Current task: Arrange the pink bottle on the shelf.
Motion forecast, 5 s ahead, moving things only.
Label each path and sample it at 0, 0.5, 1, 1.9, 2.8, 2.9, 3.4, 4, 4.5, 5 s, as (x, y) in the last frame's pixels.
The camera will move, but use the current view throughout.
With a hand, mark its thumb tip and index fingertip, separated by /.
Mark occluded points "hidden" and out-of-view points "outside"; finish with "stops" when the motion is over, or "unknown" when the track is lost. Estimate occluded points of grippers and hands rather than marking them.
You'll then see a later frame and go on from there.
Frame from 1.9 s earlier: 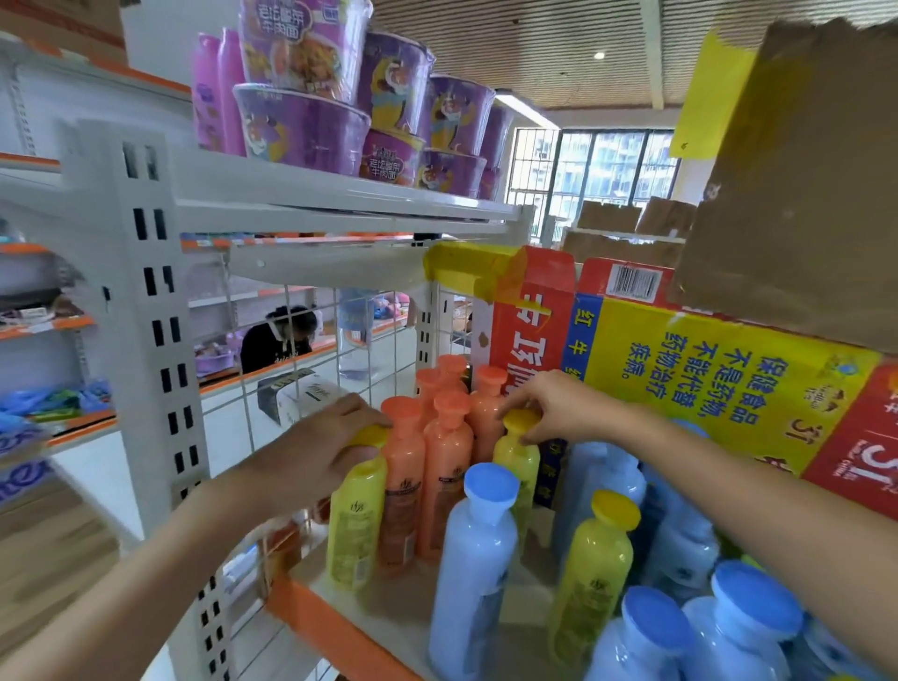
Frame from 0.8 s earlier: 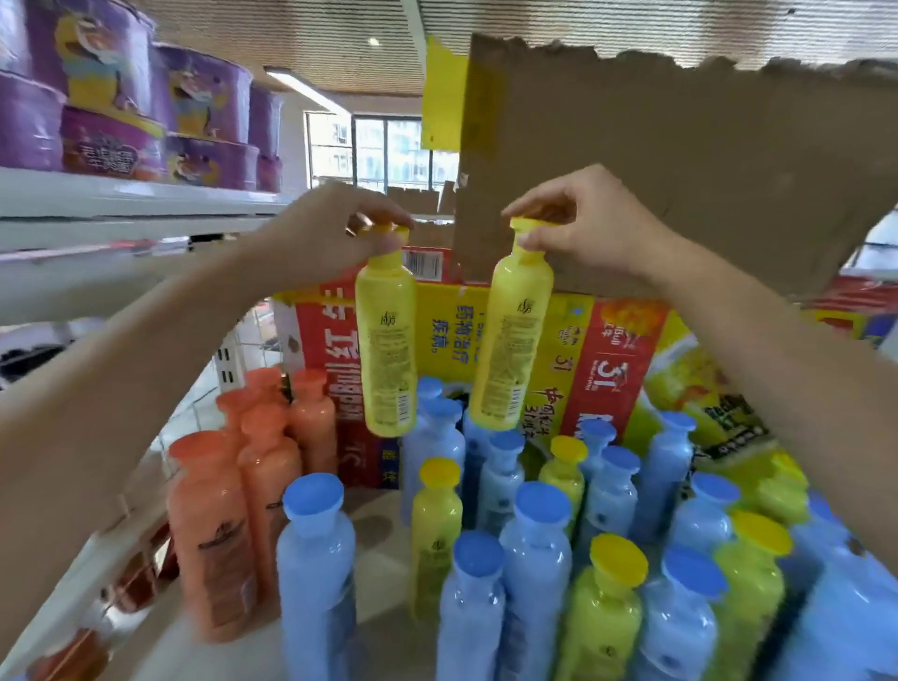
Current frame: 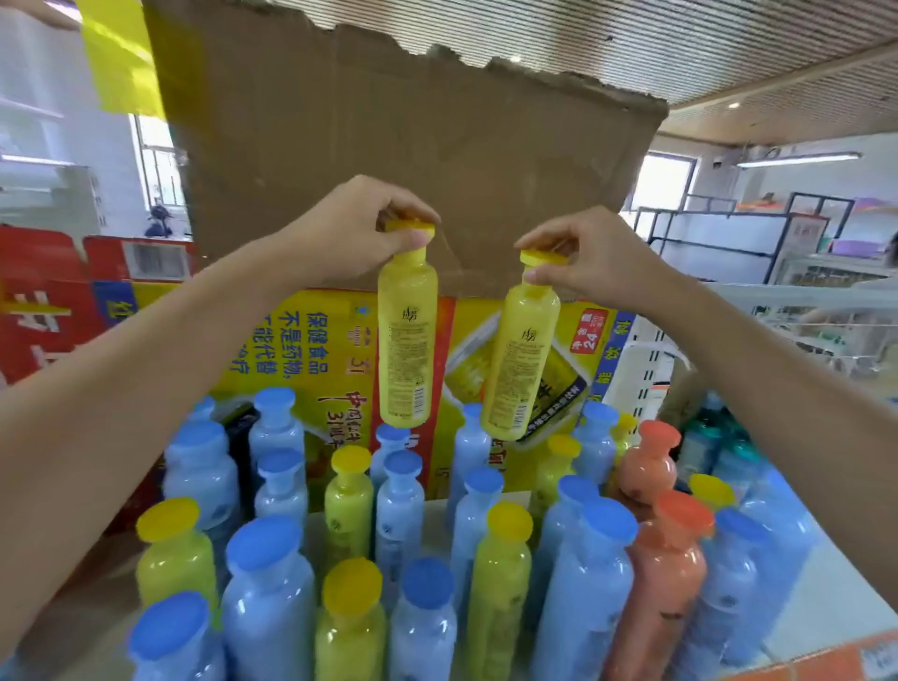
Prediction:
yellow bottle: (407, 331) (526, 379) (529, 477) (526, 500) (531, 492) stops
yellow bottle: (521, 351) (576, 364) (552, 421) (537, 440) hidden hidden hidden hidden (538, 438) (538, 438)
large blue bottle: (593, 449) (593, 449) (593, 449) (593, 449) (593, 449) (593, 449) (595, 472) (617, 453) (640, 350) (549, 329)
pink bottle: (647, 475) (647, 475) (647, 475) (647, 475) (647, 475) (647, 475) (653, 477) (682, 455) (708, 370) (619, 335)
left hand: (427, 236)/(444, 221) (537, 306)/(539, 288) (542, 434)/(542, 410) (542, 456)/(536, 429) (575, 417)/(572, 398) (594, 418)/(591, 393) (621, 427)/(609, 399) (636, 401)/(633, 371) (649, 250)/(646, 232) (562, 187)/(561, 180)
right hand: (520, 275)/(512, 246) (578, 308)/(569, 279) (546, 401)/(531, 378) (525, 424)/(508, 414) (650, 415)/(638, 401) (648, 429)/(639, 413) (636, 450)/(623, 417) (670, 409)/(659, 384) (701, 287)/(690, 255) (601, 233)/(588, 194)

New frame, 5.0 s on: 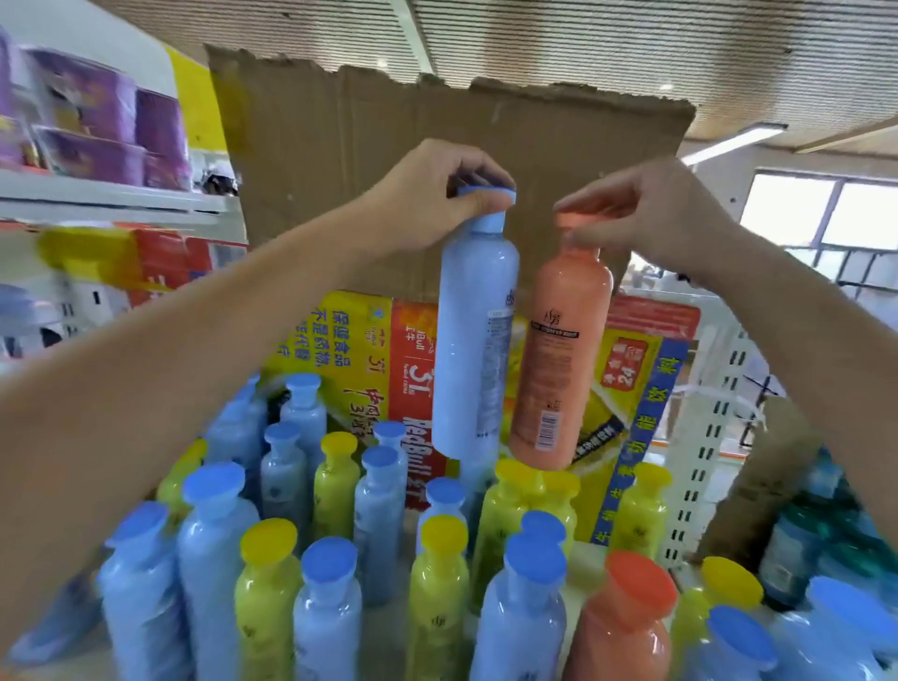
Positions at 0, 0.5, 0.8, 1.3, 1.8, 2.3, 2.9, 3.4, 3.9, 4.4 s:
large blue bottle: (474, 334) (230, 320) (140, 303) (109, 408) (123, 487) (117, 478) stops
pink bottle: (560, 351) (341, 327) (252, 323) (202, 309) (171, 318) (102, 296) outside outside outside outside
left hand: (507, 193)/(515, 188) (270, 196)/(281, 181) (178, 201)/(186, 178) (154, 328)/(172, 310) (157, 426)/(180, 402) (103, 378)/(124, 353) outside outside outside outside
right hand: (560, 242)/(549, 201) (351, 231)/(337, 192) (267, 236)/(253, 198) (221, 229)/(217, 199) (202, 233)/(196, 205) (136, 199)/(136, 165) outside outside outside (35, 389)/(42, 373)

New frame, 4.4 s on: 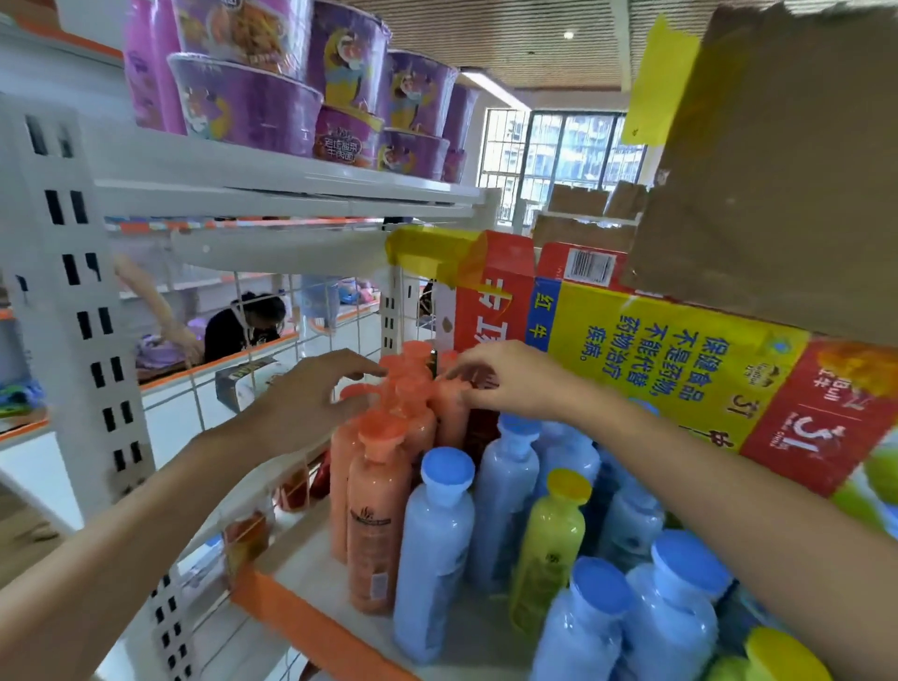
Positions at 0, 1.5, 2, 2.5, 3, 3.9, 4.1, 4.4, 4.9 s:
large blue bottle: outside outside outside outside outside outside outside (716, 325) (563, 340)
pink bottle: hidden outside outside outside outside outside outside outside (715, 334)
left hand: (377, 393)/(392, 373) (818, 551)/(827, 515) outside outside outside outside outside (773, 173)/(763, 139) (600, 252)/(606, 229)
right hand: (448, 395)/(440, 377) outside outside outside outside outside outside outside/(891, 172) (726, 213)/(715, 178)

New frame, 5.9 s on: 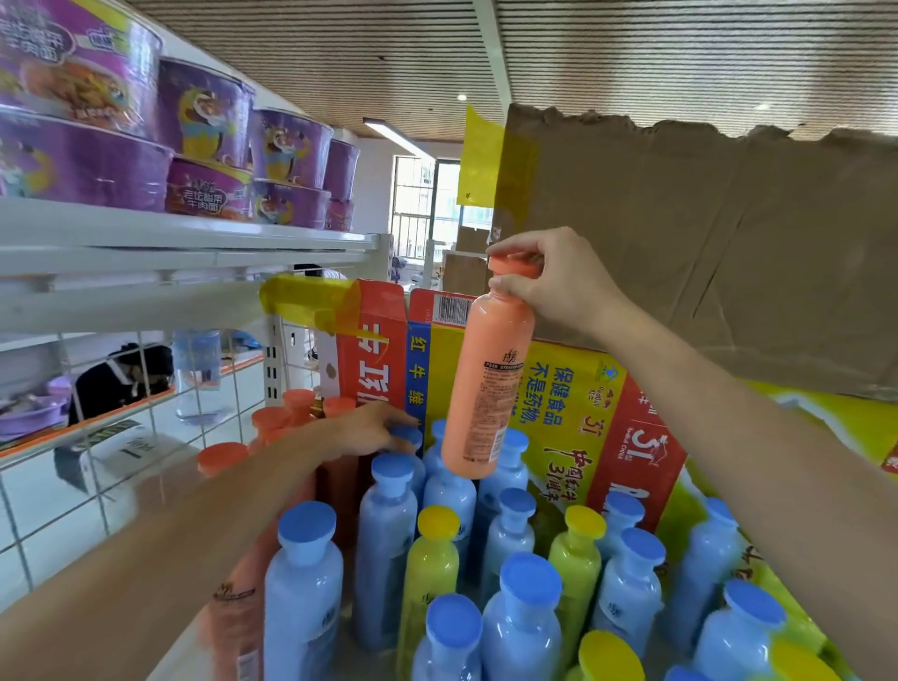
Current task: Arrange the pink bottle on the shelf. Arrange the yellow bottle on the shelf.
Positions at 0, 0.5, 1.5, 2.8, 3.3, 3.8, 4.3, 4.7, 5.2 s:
pink bottle: (487, 376) (402, 333) (341, 471) (339, 456) (339, 456) (339, 456) (339, 456) hidden hidden
large blue bottle: (303, 604) (303, 604) (303, 604) (323, 621) (356, 622) stops
yellow bottle: (428, 583) (428, 583) (428, 583) (428, 583) (428, 583) (428, 583) (431, 586) (483, 524) (606, 446)
yellow bottle: (574, 573) (574, 573) (574, 573) (574, 573) (574, 573) (574, 573) (571, 579) (581, 521) (690, 443)
left hand: (409, 447)/(413, 423) (307, 419)/(324, 390) (306, 446)/(303, 422) (358, 537)/(375, 492) (391, 533)/(406, 494) (454, 523)/(465, 489) (459, 545)/(474, 507) (514, 463)/(528, 434) (642, 360)/(645, 334)
right hand: (487, 278)/(482, 247) (418, 251)/(420, 217) (339, 449)/(330, 417) (419, 476)/(415, 442) (460, 481)/(455, 447) (544, 496)/(540, 462) (563, 534)/(547, 496) (592, 450)/(567, 422) (716, 354)/(684, 326)

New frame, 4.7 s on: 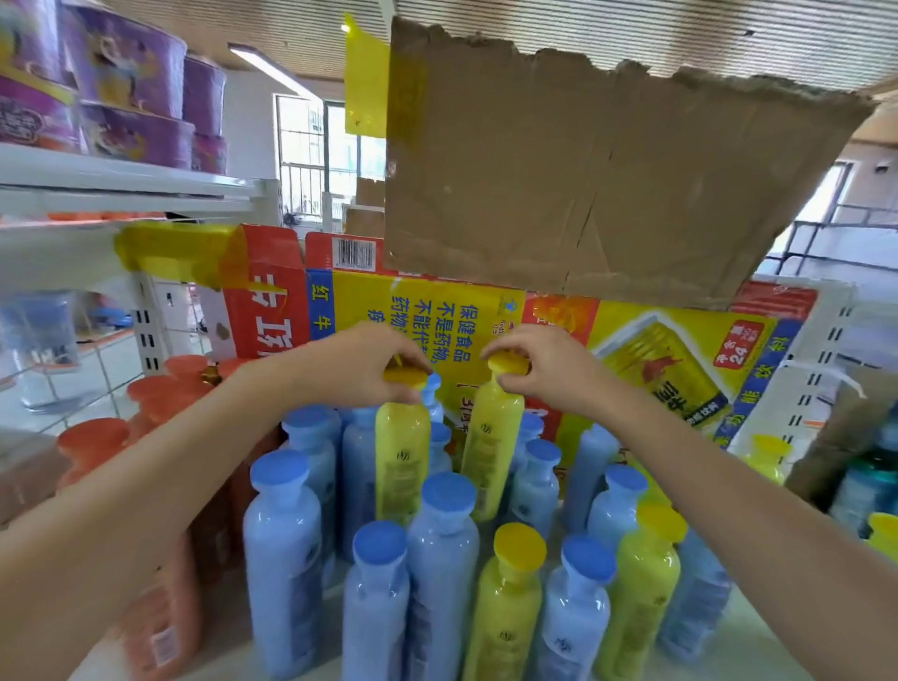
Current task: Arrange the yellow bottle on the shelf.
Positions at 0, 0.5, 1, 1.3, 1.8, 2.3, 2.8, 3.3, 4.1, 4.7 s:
yellow bottle: (401, 452) (501, 363) (643, 351) (651, 389) (610, 458) (603, 467) (595, 461) stops
yellow bottle: (491, 438) (579, 355) (725, 329) (756, 364) (706, 437) (697, 455) (708, 454) stops
small blue bottle: (589, 475) (589, 475) (589, 475) (589, 475) (589, 475) (589, 475) (589, 475) (599, 425) (560, 437) (536, 406)
small blue bottle: (697, 597) (697, 597) (697, 597) (697, 597) (697, 597) (697, 597) (697, 597) (703, 573) (710, 463) (643, 357)
left hand: (427, 395)/(439, 368) (535, 284)/(538, 261) (673, 279)/(676, 259) (683, 331)/(685, 312) (638, 443)/(640, 422) (629, 460)/(630, 428) (626, 432)/(618, 415) (623, 422)/(626, 408) (582, 391)/(592, 378) (548, 368)/(556, 353)
right hand: (498, 374)/(474, 352) (595, 275)/(570, 252) (740, 259)/(718, 233) (755, 304)/(735, 279) (700, 422)/(681, 399) (698, 450)/(675, 431) (717, 429)/(691, 416) (702, 507)/(681, 479) (718, 387)/(698, 370) (658, 285)/(645, 265)

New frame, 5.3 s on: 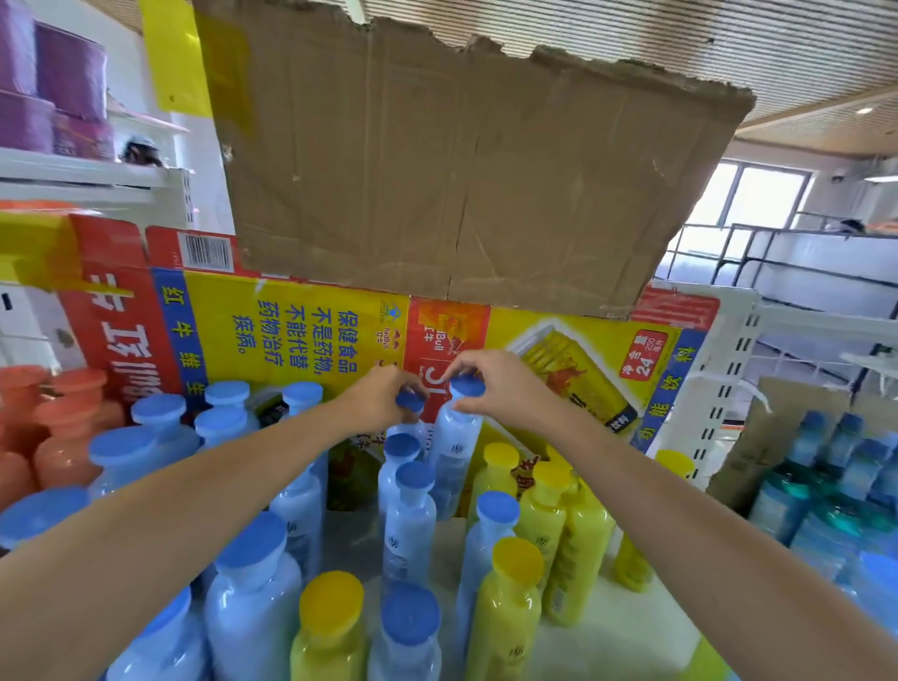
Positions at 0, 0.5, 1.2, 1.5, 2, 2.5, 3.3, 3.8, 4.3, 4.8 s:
small blue bottle: (407, 428) (392, 462) (383, 464) (394, 448) stops
small blue bottle: (453, 447) (443, 480) (443, 480) (448, 466) stops
large blue bottle: (879, 660) (879, 660) (879, 660) (879, 660) (879, 660) (879, 660) outside outside outside outside
left hand: (418, 414)/(427, 394) (421, 420)/(427, 416) (417, 428)/(394, 422) (417, 426)/(412, 401) (466, 422)/(475, 395) (637, 478)/(639, 441) (828, 636)/(810, 581) (862, 641)/(835, 574) outside outside
right hand: (449, 405)/(443, 381) (434, 454)/(429, 426) (434, 449)/(427, 419) (447, 436)/(445, 398) (543, 452)/(545, 408) (744, 503)/(730, 458) (861, 592)/(832, 545) outside/(880, 555) outside/(723, 678) outside

